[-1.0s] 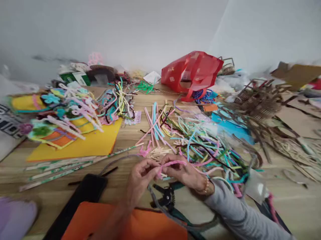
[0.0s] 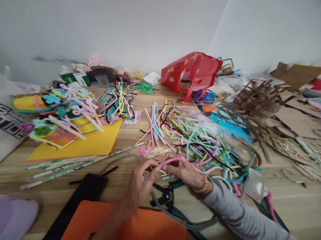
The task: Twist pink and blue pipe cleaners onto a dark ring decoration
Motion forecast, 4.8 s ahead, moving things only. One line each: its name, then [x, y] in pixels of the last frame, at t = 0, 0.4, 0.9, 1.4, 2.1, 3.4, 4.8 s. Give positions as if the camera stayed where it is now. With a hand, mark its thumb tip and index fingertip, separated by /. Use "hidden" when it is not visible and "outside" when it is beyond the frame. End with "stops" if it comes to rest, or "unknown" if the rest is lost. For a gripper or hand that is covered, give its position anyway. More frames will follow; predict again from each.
pink pipe cleaner: [171, 160] [167, 164] [165, 171] [163, 162] [163, 163] [169, 163] [168, 162]
left hand: [160, 167]/[160, 172] [159, 167]/[159, 174] [161, 168]/[160, 173] [158, 170]/[163, 166] [159, 166]/[160, 171] [157, 172]/[160, 173] [159, 167]/[160, 164]

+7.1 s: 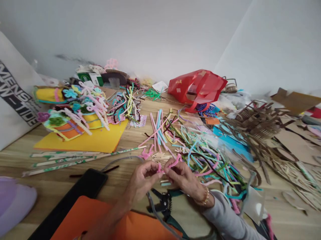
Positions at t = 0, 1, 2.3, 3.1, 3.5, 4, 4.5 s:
pink pipe cleaner: [167, 168] [166, 173] [159, 167] [161, 171] [157, 169] [162, 172] [158, 171]
left hand: [164, 174]/[162, 173] [165, 177]/[163, 184] [159, 169]/[159, 171] [161, 171]/[160, 176] [156, 167]/[155, 171] [162, 174]/[161, 180] [164, 174]/[158, 179]
right hand: [165, 169]/[166, 175] [165, 172]/[168, 182] [163, 172]/[166, 179] [163, 177]/[163, 185] [161, 178]/[162, 185] [170, 170]/[166, 172] [168, 176]/[166, 183]

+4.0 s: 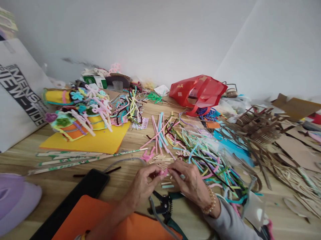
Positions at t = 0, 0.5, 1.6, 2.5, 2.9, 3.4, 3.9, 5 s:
pink pipe cleaner: [164, 173] [159, 173] [159, 170] [157, 171] [157, 170] [160, 174] [159, 173] [157, 168]
left hand: [164, 175]/[162, 181] [166, 175]/[160, 180] [161, 172]/[161, 176] [162, 172]/[159, 174] [161, 172]/[157, 177] [166, 177]/[159, 180] [166, 176]/[158, 179] [159, 170]/[161, 167]
right hand: [171, 172]/[167, 174] [169, 178]/[167, 185] [165, 179]/[166, 185] [166, 174]/[166, 182] [166, 180]/[165, 184] [169, 174]/[166, 178] [164, 176]/[171, 187] [168, 170]/[163, 177]

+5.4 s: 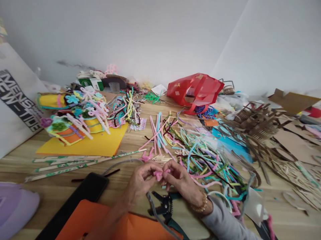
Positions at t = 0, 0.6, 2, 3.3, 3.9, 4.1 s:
pink pipe cleaner: [160, 175] [161, 173] [160, 169] stops
left hand: [163, 176]/[163, 176] [163, 174]/[162, 175] [163, 176]/[164, 168] [160, 173]/[162, 172] [158, 171]/[159, 163] [161, 176]/[162, 164]
right hand: [163, 174]/[165, 175] [163, 176]/[165, 176] [166, 170]/[164, 176] [164, 173]/[165, 177] [168, 166]/[168, 173] [166, 167]/[166, 174]

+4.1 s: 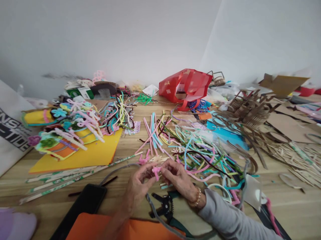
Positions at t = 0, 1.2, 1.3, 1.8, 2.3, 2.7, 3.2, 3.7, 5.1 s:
pink pipe cleaner: [156, 171] [161, 161] [159, 163] [155, 169] [157, 170] [157, 170] [156, 169] [159, 168] [159, 169]
left hand: [158, 178]/[158, 166] [141, 167]/[147, 158] [141, 167]/[147, 159] [146, 169]/[152, 161] [152, 171]/[155, 174] [161, 184]/[164, 187] [156, 174]/[158, 176] [156, 177]/[160, 180] [154, 173]/[155, 173]
right hand: [161, 168]/[163, 175] [165, 166]/[165, 172] [165, 168]/[164, 173] [161, 174]/[160, 173] [170, 166]/[166, 168] [168, 171]/[163, 172] [162, 173]/[161, 173] [159, 180]/[160, 181] [235, 189]/[236, 192]

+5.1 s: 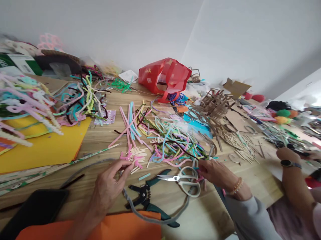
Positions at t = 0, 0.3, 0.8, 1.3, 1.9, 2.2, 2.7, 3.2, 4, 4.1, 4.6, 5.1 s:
pink pipe cleaner: [137, 162] [137, 162] [137, 162] [136, 164] [133, 164] [120, 160] [119, 160] [116, 160] [122, 163] [121, 161] [106, 153] [116, 154]
left hand: [132, 166]/[132, 167] [133, 169]/[136, 171] [137, 176]/[142, 179] [134, 170]/[136, 164] [130, 168]/[132, 171] [127, 162]/[128, 159] [130, 165]/[129, 163] [124, 162]/[125, 161] [127, 167]/[127, 167] [126, 167]/[127, 166] [117, 156]/[116, 155] [122, 160]/[123, 162]
right hand: [202, 170]/[202, 173] [201, 171]/[201, 173] [191, 160]/[188, 160] [139, 163]/[137, 159] [138, 152]/[133, 161] [133, 161]/[130, 157] [131, 165]/[132, 167] [137, 151]/[138, 155] [140, 151]/[139, 155] [139, 151]/[139, 155] [138, 156]/[133, 156] [139, 156]/[134, 156]

